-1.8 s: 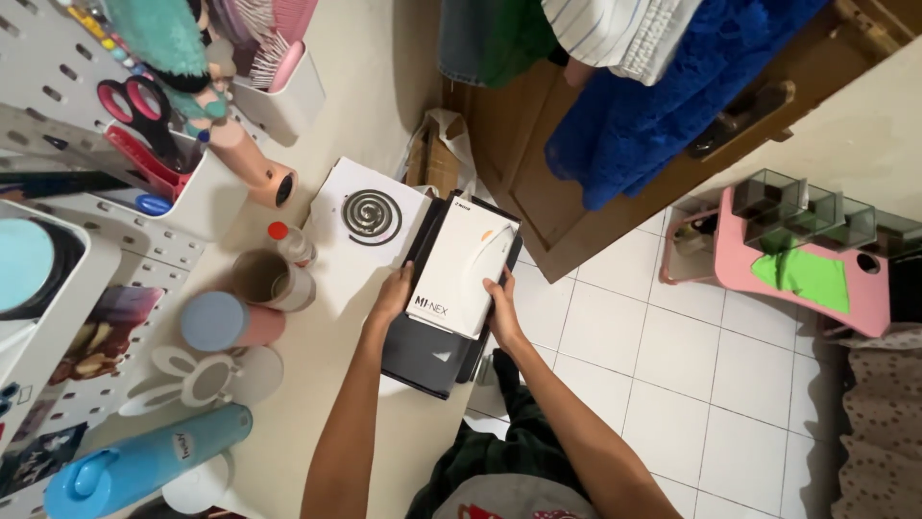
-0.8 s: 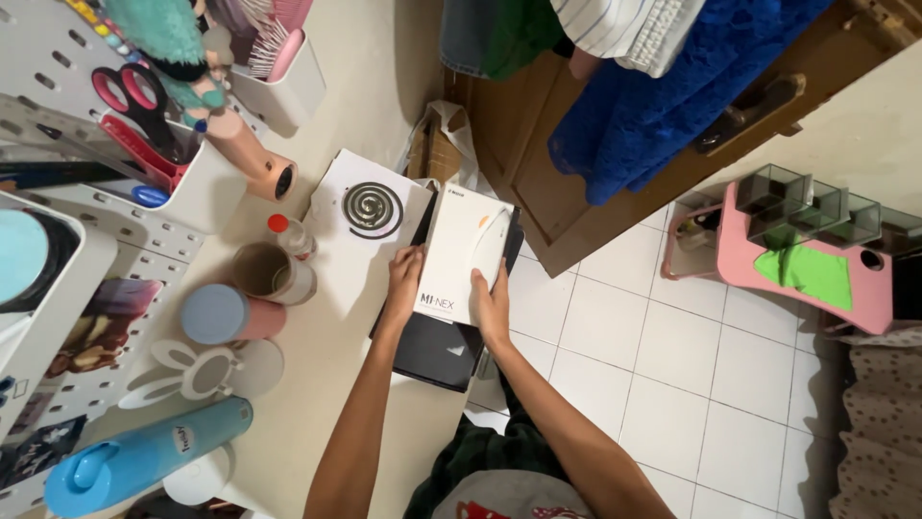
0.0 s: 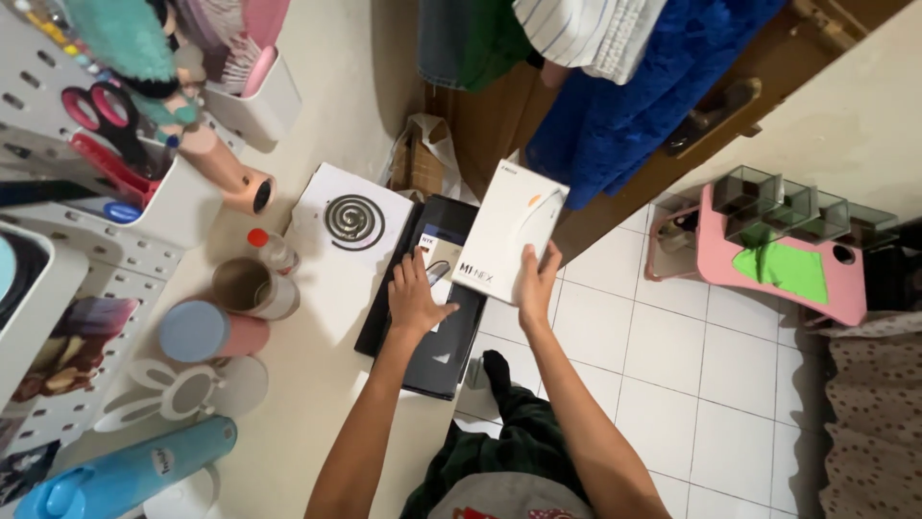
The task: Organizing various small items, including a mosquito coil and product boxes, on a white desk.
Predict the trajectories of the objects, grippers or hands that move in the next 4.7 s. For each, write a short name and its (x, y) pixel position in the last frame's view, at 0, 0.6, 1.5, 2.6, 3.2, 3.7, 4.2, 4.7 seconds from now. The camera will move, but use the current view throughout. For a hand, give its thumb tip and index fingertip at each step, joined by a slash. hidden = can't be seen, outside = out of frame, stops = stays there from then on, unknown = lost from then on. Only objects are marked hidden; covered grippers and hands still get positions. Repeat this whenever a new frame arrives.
white MI-NEX box: (510, 232) (443, 255) (449, 264) (423, 264) stops
small white and blue USB hub box: (438, 265) (370, 254) (455, 247) (425, 258) stops
left hand: (455, 307)/(416, 247) (396, 278)/(344, 242) (474, 267)/(436, 228) (308, 500)/(278, 508) outside outside outside outside
right hand: (532, 246)/(545, 236) (461, 265)/(479, 256) (483, 268)/(500, 246) (296, 397)/(280, 363) (303, 461)/(278, 451) (271, 505)/(241, 475) outside outside

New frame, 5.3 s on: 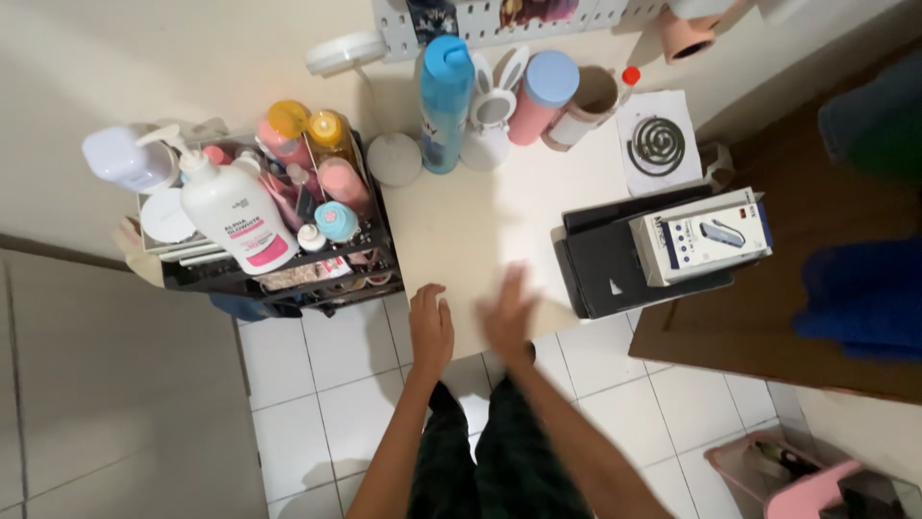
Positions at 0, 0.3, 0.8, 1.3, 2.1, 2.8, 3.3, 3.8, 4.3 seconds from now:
white MI-NEX box: (694, 238) (694, 238) (694, 238) (694, 238) (694, 238) (694, 238) (682, 237) (676, 248) (685, 248)
small white and blue USB hub box: (715, 236) (715, 236) (715, 236) (715, 236) (715, 236) (723, 237) (606, 177) (572, 190) (576, 192)
left hand: (442, 300)/(443, 288) (418, 294)/(418, 280) (396, 300)/(399, 284) (497, 289)/(508, 283) (671, 231)/(676, 215) (695, 279)/(708, 212) (591, 213)/(572, 166) (552, 221)/(546, 174) (650, 250)/(643, 219)
right hand: (480, 297)/(506, 264) (423, 310)/(420, 284) (409, 248)/(400, 214) (485, 322)/(483, 319) (735, 285)/(723, 278) (712, 254)/(719, 265) (684, 246)/(718, 258) (679, 259)/(714, 272) (679, 260)/(708, 272)

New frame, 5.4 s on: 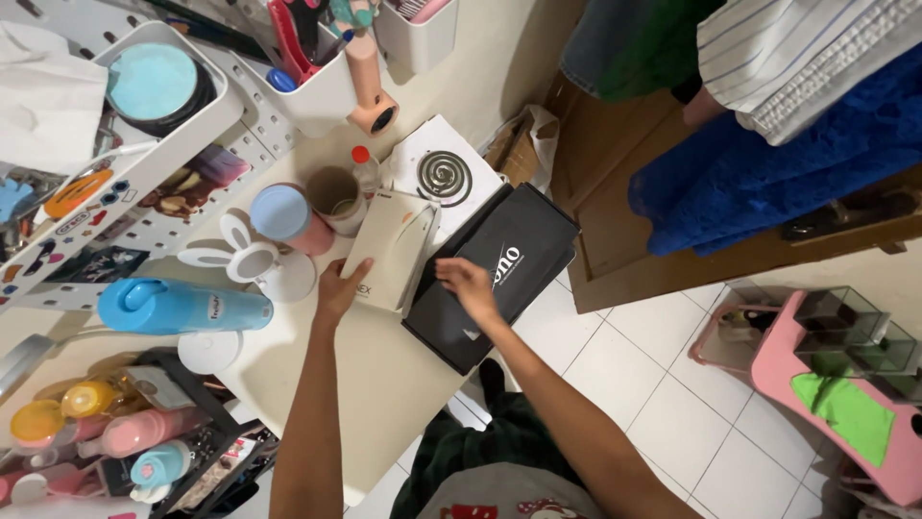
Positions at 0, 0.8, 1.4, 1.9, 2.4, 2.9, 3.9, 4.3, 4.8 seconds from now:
long black mono box: (493, 277) (500, 274) (496, 283) (412, 260) (376, 259) (366, 264) stops
black laptop sleeve: (461, 241) (461, 241) (461, 241) (461, 241) (461, 241) (461, 241) (528, 259) (531, 241) (452, 251)
left hand: (369, 260)/(352, 258) (469, 262)/(468, 245) (491, 259)/(466, 267) (385, 235)/(367, 249) (355, 228)/(335, 232) (439, 249)/(442, 241) (478, 259)/(463, 237) (494, 242)/(475, 224) (427, 253)/(390, 234)
right hand: (451, 267)/(439, 261) (533, 259)/(557, 264) (527, 260)/(532, 266) (452, 238)/(450, 243) (421, 237)/(428, 246) (507, 226)/(510, 227) (558, 245)/(567, 233) (570, 205)/(575, 200) (505, 179)/(491, 174)

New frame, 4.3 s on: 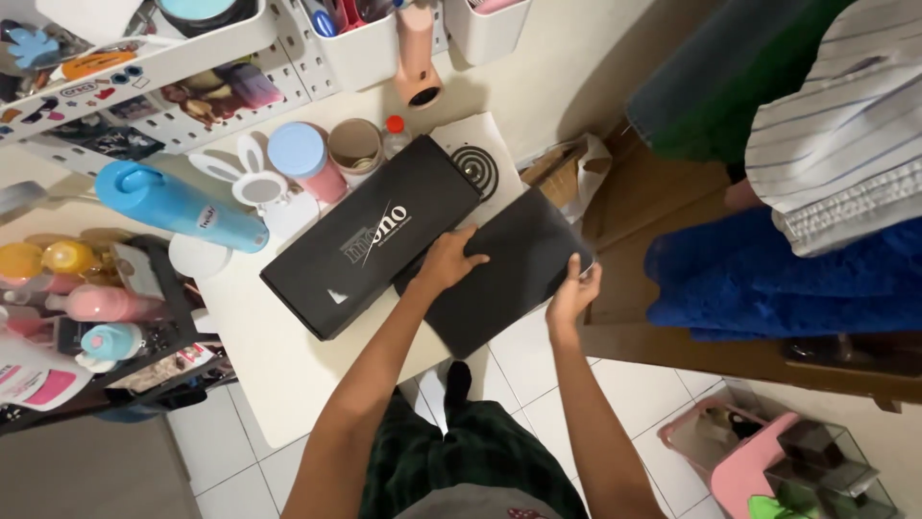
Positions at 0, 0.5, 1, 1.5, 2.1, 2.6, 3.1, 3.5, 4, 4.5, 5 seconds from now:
long black mono box: (370, 236) (370, 236) (370, 236) (370, 236) (370, 236) (370, 236) (370, 236) (370, 236) (368, 216) (376, 221) (319, 268)
black laptop sleeve: (498, 271) (395, 248) (90, 362) (33, 428) (181, 358) (230, 339) (206, 357) (208, 336) stops
left hand: (485, 260)/(474, 236) (410, 244)/(386, 212) (172, 323)/(159, 302) (121, 387)/(110, 376) (214, 334)/(201, 329) (230, 329)/(204, 328) (210, 361)/(185, 345) (233, 316)/(223, 316) (295, 226)/(269, 211) (300, 246)/(288, 266) (247, 321)/(257, 309)
right hand: (575, 255)/(583, 253) (514, 204)/(504, 193) (277, 274)/(282, 231) (184, 326)/(190, 304) (262, 300)/(258, 262) (282, 280)/(286, 250) (250, 342)/(240, 304) (238, 334)/(223, 310) (382, 241)/(404, 222) (386, 229)/(418, 233) (335, 278)/(363, 263)

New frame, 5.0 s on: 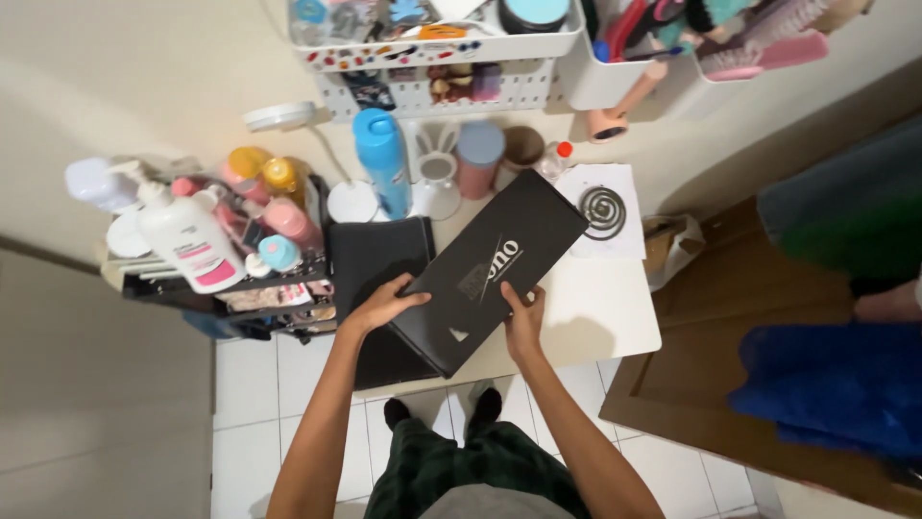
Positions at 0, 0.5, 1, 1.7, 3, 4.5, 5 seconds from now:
white MI-NEX box: hidden (514, 250) (514, 250) (514, 250) (534, 254) (363, 286) (364, 280)
long black mono box: (487, 271) (402, 308) (358, 326) (364, 311) (388, 352) stops
left hand: (426, 297)/(420, 288) (355, 304)/(349, 312) (317, 338)/(316, 345) (333, 324)/(330, 336) (497, 267)/(479, 261) (369, 306)/(337, 282) (370, 298)/(359, 276)
right hand: (506, 285)/(524, 280) (425, 319)/(448, 309) (388, 319)/(404, 311) (382, 300)/(404, 288) (535, 273)/(530, 281) (406, 291)/(419, 276) (406, 289)/(418, 273)

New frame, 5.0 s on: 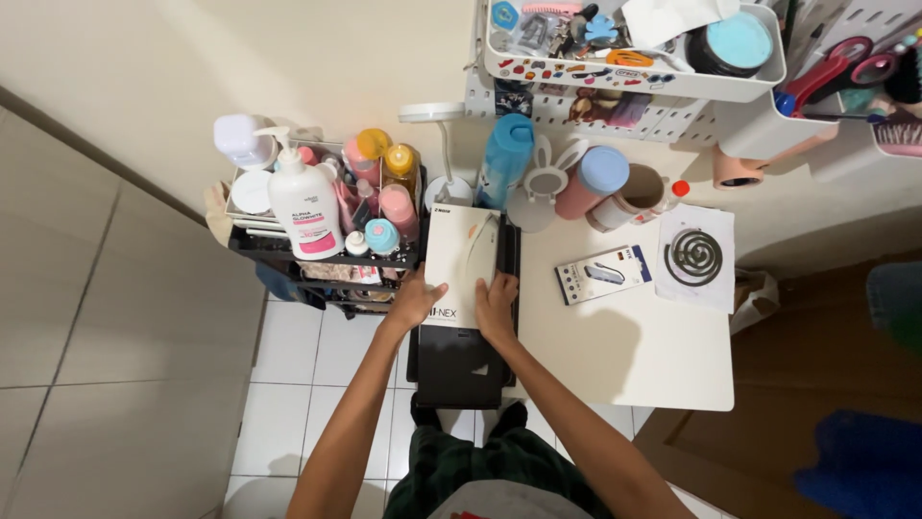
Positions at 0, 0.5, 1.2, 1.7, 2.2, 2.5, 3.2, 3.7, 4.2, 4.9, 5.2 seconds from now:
small white and blue USB hub box: (602, 274) (602, 274) (614, 282) (570, 247) (462, 247) (451, 248) (454, 248) (440, 264) stops
left hand: (446, 285)/(435, 261) (480, 263)/(466, 244) (582, 327)/(569, 269) (563, 306)/(530, 262) (478, 301)/(434, 265) (472, 302)/(422, 262) (477, 303)/(425, 262) (507, 309)/(490, 275) (618, 327)/(623, 312) (665, 299)/(680, 284) (668, 296)/(676, 288)
right hand: (479, 281)/(491, 268) (534, 284)/(532, 276) (607, 304)/(610, 302) (566, 271)/(558, 272) (473, 262)/(471, 262) (464, 262)/(474, 250) (472, 267)/(479, 253) (524, 286)/(534, 257) (739, 348)/(757, 338) (737, 284)/(741, 283) (736, 273)/(739, 274)

